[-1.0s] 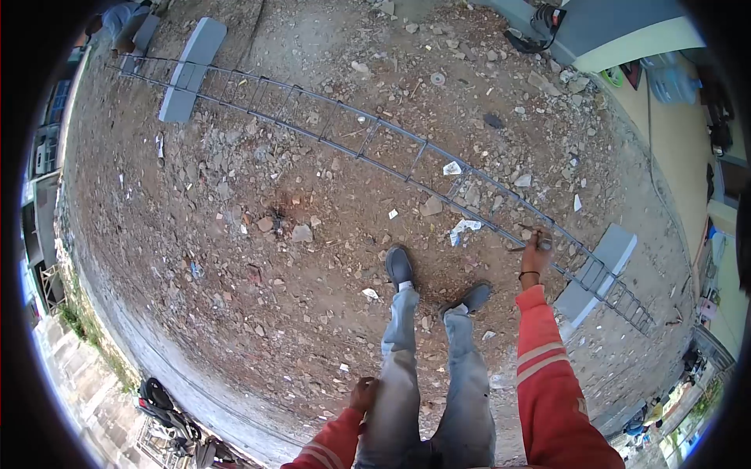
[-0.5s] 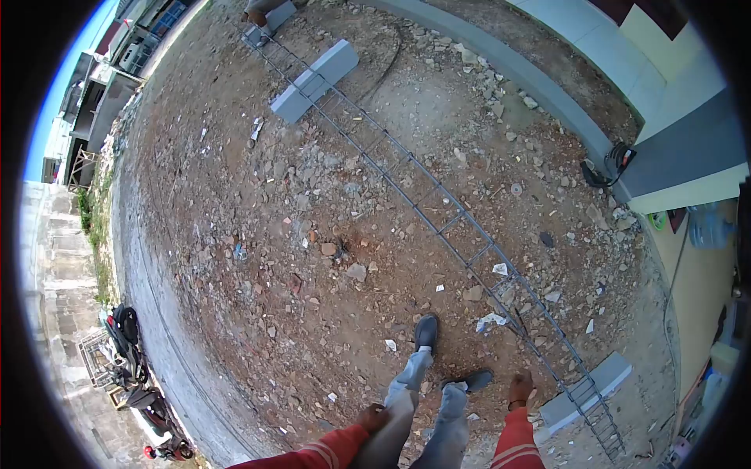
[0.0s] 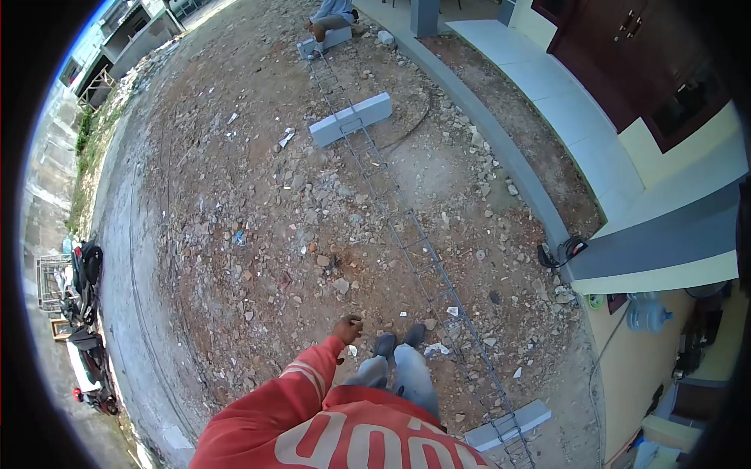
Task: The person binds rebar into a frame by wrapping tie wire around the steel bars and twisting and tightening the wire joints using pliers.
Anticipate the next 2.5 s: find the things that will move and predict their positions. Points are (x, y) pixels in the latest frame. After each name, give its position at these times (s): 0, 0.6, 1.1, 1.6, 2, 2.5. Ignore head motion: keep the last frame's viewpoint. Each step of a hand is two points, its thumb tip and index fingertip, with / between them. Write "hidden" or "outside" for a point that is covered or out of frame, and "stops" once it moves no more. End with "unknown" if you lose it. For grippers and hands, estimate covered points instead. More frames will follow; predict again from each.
left hand: (361, 323)/(360, 320) (333, 327)/(335, 332) (325, 136)/(326, 137) (348, 219)/(349, 226) (400, 217)/(402, 227) (411, 220)/(411, 229)
right hand: (432, 420)/(433, 418) (476, 244)/(476, 242) (450, 225)/(450, 228) (435, 138)/(435, 136) (415, 130)/(406, 130) (421, 118)/(423, 117)

